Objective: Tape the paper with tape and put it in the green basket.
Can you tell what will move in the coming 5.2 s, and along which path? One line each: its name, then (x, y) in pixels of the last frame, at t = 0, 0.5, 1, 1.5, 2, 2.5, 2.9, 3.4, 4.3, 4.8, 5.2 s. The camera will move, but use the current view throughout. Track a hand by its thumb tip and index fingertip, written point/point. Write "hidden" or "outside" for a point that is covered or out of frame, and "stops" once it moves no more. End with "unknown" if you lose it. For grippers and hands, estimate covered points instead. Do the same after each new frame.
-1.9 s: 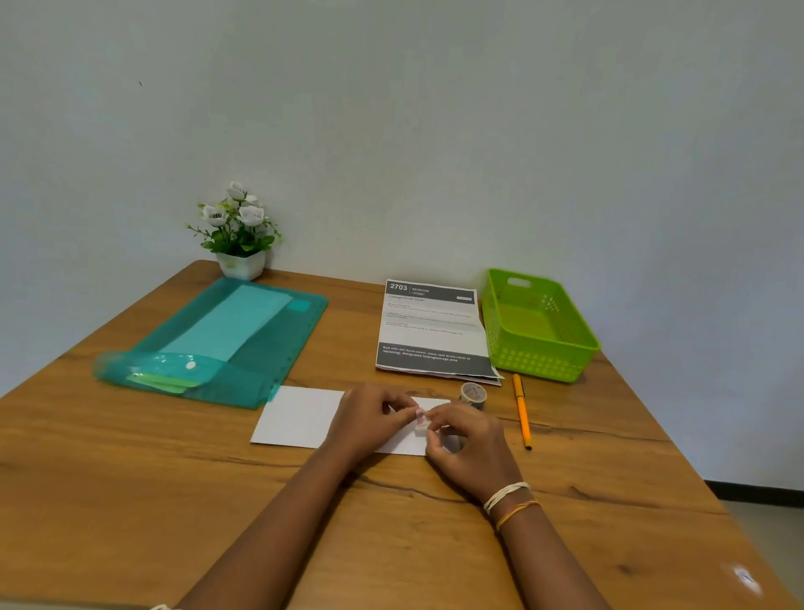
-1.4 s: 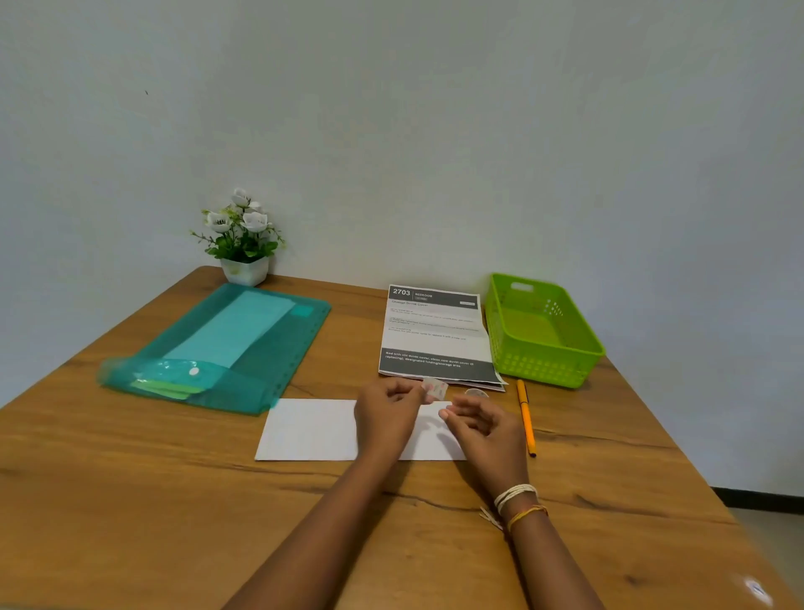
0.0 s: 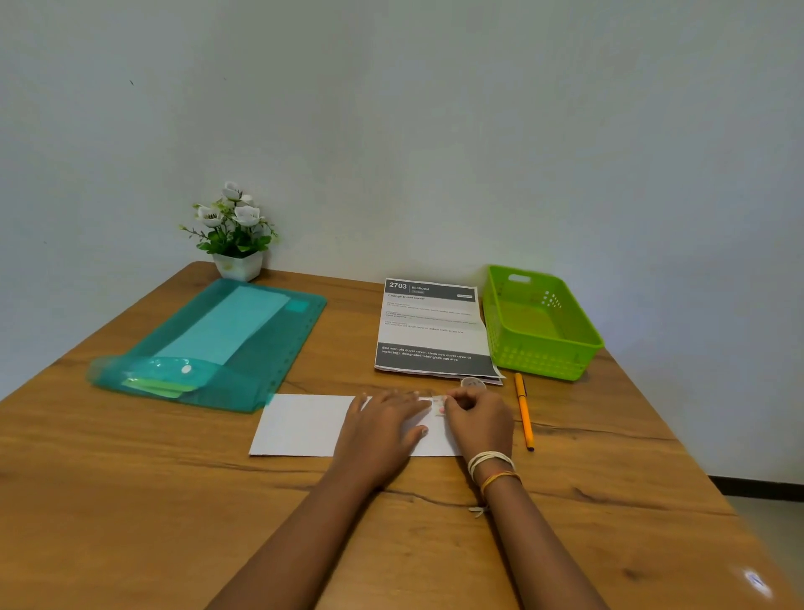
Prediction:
small piece of patterned tape: (438, 406) (437, 405) (440, 408) (438, 409) (437, 406) (442, 410) (440, 407) (420, 395) (498, 240) (512, 268) hidden
white envelope with taped corner: (352, 425) (352, 425) (352, 425) (352, 426) (352, 425) (353, 426) (355, 431) (367, 466) (503, 312) (532, 300) (531, 311)
left hand: (426, 420)/(428, 390) (423, 419)/(442, 400) (422, 419)/(435, 394) (420, 420)/(430, 391) (422, 420)/(430, 390) (421, 420)/(431, 391) (429, 438)/(395, 388) (405, 422)/(377, 405) (475, 368)/(472, 368) (520, 334)/(502, 311) (517, 330)/(512, 302)
right hand: (450, 398)/(445, 393) (446, 400)/(442, 399) (451, 405)/(446, 399) (441, 414)/(443, 400) (431, 426)/(437, 398) (440, 429)/(447, 412) (451, 428)/(452, 410) (453, 425)/(449, 419) (515, 334)/(517, 332) (546, 336)/(544, 329) (548, 335)/(550, 333)

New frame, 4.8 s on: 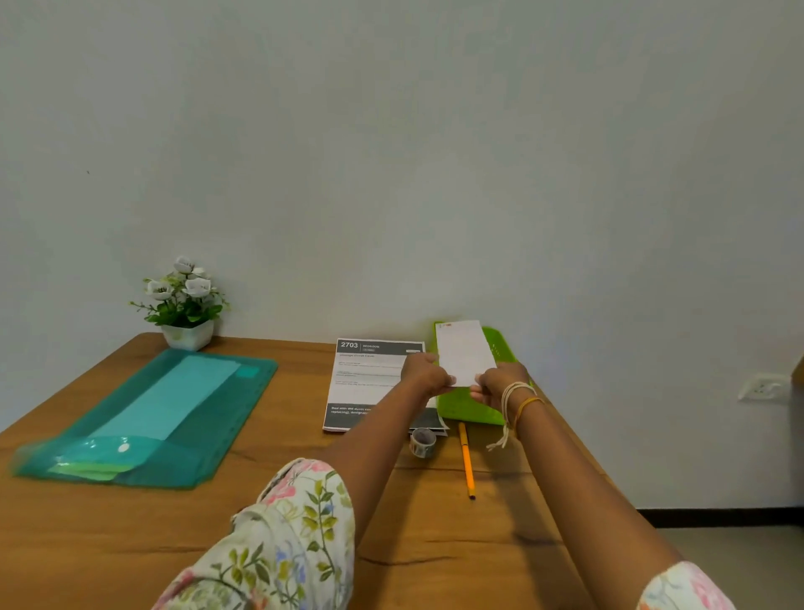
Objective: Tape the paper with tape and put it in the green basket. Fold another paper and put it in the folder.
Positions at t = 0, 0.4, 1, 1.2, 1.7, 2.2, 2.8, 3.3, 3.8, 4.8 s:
white envelope with taped corner: (465, 352) (468, 362) (463, 371) (469, 376) stops
printed sheet headed 2703: (378, 381) (378, 381) (378, 381) (378, 381) (379, 382) (361, 387) (313, 426) (315, 461) (316, 458) (345, 457)
left hand: (455, 385)/(440, 364) (455, 380)/(450, 355) (416, 390)/(425, 371) (360, 403)/(373, 387) (289, 437)/(295, 417) (290, 432)/(291, 418) (228, 395)/(213, 398) (237, 458)/(233, 438) (229, 463)/(233, 467) (279, 483)/(286, 445)
right hand: (478, 385)/(478, 379) (484, 384)/(486, 381) (483, 375)/(496, 373) (441, 385)/(438, 377) (345, 427)/(340, 424) (344, 427)/(340, 425) (386, 477)/(363, 480) (406, 474)/(385, 489) (293, 501)/(305, 469) (314, 489)/(316, 470)

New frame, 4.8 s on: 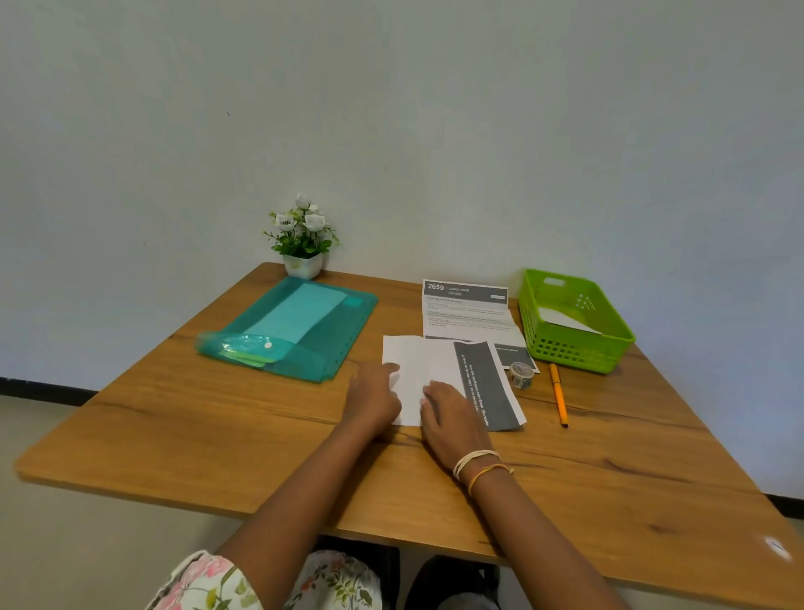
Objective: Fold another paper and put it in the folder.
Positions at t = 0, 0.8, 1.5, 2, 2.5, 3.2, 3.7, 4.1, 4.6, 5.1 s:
printed sheet headed 2703: (446, 377) (464, 377) (460, 381) (445, 368) (433, 378) (435, 393) (440, 392) (429, 392) (433, 384) (423, 368)
teal plastic folder: (295, 327) (295, 327) (295, 327) (295, 327) (295, 327) (295, 327) (295, 327) (295, 327) (295, 327) (319, 329)
left hand: (392, 390)/(395, 361) (420, 364)/(423, 347) (433, 392)/(413, 372) (419, 370)/(431, 359) (422, 383)/(427, 360) (431, 393)/(431, 368) (412, 391)/(401, 361) (410, 391)/(397, 360) (343, 374)/(332, 344) (354, 376)/(361, 360)
right hand: (426, 396)/(425, 383) (419, 390)/(430, 368) (467, 407)/(464, 398) (426, 397)/(431, 385) (475, 399)/(487, 378) (452, 406)/(444, 370) (465, 400)/(475, 376) (431, 403)/(432, 378) (419, 381)/(426, 363) (382, 352)/(378, 343)

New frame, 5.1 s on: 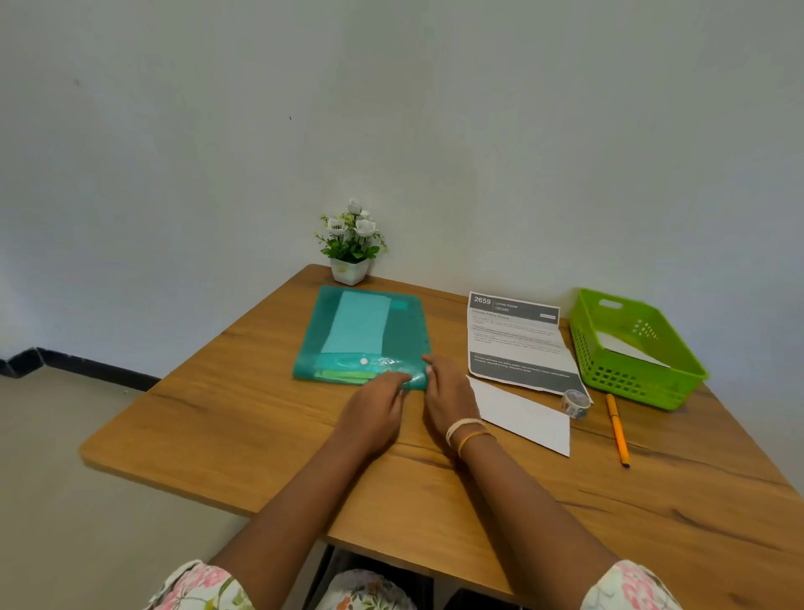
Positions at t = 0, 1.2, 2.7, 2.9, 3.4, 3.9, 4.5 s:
teal plastic folder: (364, 337) (376, 337) (373, 337) (374, 335) (379, 334) stops
white envelope with yellow flap strip: hidden (366, 328) (370, 336) (393, 344) (424, 282) (404, 349) (397, 364)
left hand: (400, 390)/(408, 373) (328, 367)/(328, 354) (328, 365)/(332, 354) (325, 366)/(335, 361) (338, 357)/(328, 331) (336, 361)/(338, 341) (375, 365)/(369, 364)
right hand: (430, 367)/(425, 356) (399, 381)/(407, 404) (411, 369)/(410, 363) (432, 331)/(433, 326) (487, 252)/(487, 245) (470, 326)/(466, 343) (447, 387)/(455, 376)

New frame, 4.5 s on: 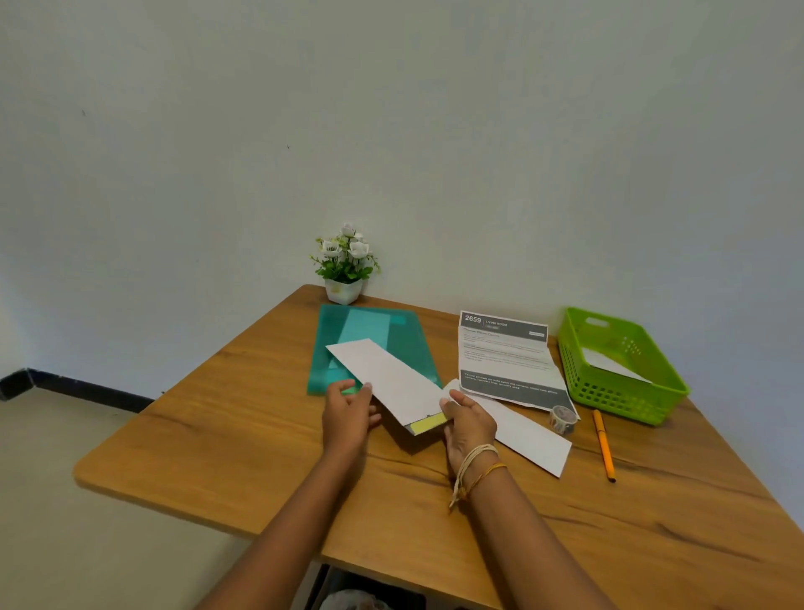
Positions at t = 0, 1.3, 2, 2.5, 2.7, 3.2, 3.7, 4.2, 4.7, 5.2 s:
printed sheet headed 2703: (511, 428) (511, 428) (511, 428) (511, 428) (511, 428) (494, 416) (494, 451) (503, 434) (490, 450) (480, 454)
white envelope with yellow flap strip: (389, 382) (387, 394) (401, 379) (387, 389) (387, 390) (378, 386) (371, 384) (360, 375) stops
left hand: (367, 384)/(361, 382) (391, 370)/(412, 373) (420, 385)/(424, 381) (402, 377)/(406, 380) (401, 373)/(409, 374) (373, 356)/(402, 367) (361, 356)/(392, 363) (343, 351)/(371, 351) (346, 350)/(369, 352) (352, 347)/(377, 351)
right hand: (438, 405)/(446, 393) (410, 440)/(402, 405) (408, 432)/(416, 402) (412, 431)/(415, 401) (411, 429)/(416, 397) (482, 422)/(504, 409) (461, 441)/(494, 421) (479, 421)/(474, 415) (469, 442)/(457, 431) (459, 451)/(446, 439)

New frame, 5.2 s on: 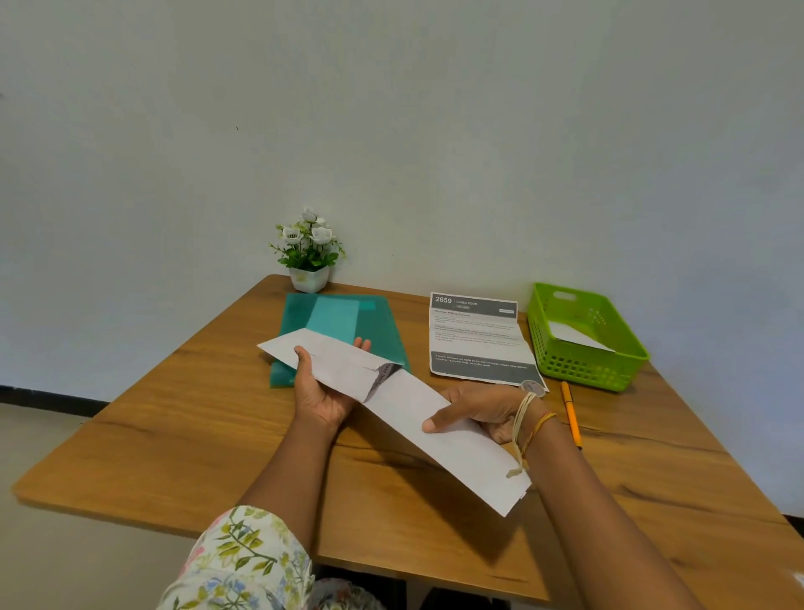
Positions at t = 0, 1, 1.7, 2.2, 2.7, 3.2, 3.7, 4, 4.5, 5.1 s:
printed sheet headed 2703: (442, 435) (408, 408) hidden hidden hidden hidden hidden hidden hidden hidden
white envelope with yellow flap strip: (329, 362) (344, 364) (355, 370) (400, 372) (439, 375) (434, 374) (435, 372) (438, 365) (393, 360) (425, 385)
left hand: (315, 335)/(343, 338) (336, 335)/(362, 343) (365, 352)/(374, 350) (414, 384)/(409, 372) (421, 418)/(433, 390) (440, 418)/(433, 411) (449, 425)/(446, 412) (421, 403)/(430, 386) (365, 370)/(363, 362) (348, 387)/(353, 383)
right hand: (426, 433)/(415, 422) (399, 400)/(403, 398) (396, 412)/(406, 405) (457, 397)/(450, 401) (466, 401)/(462, 394) (468, 417)/(468, 411) (461, 410)/(460, 409) (459, 386)/(456, 382) (468, 384)/(481, 370) (491, 386)/(519, 385)

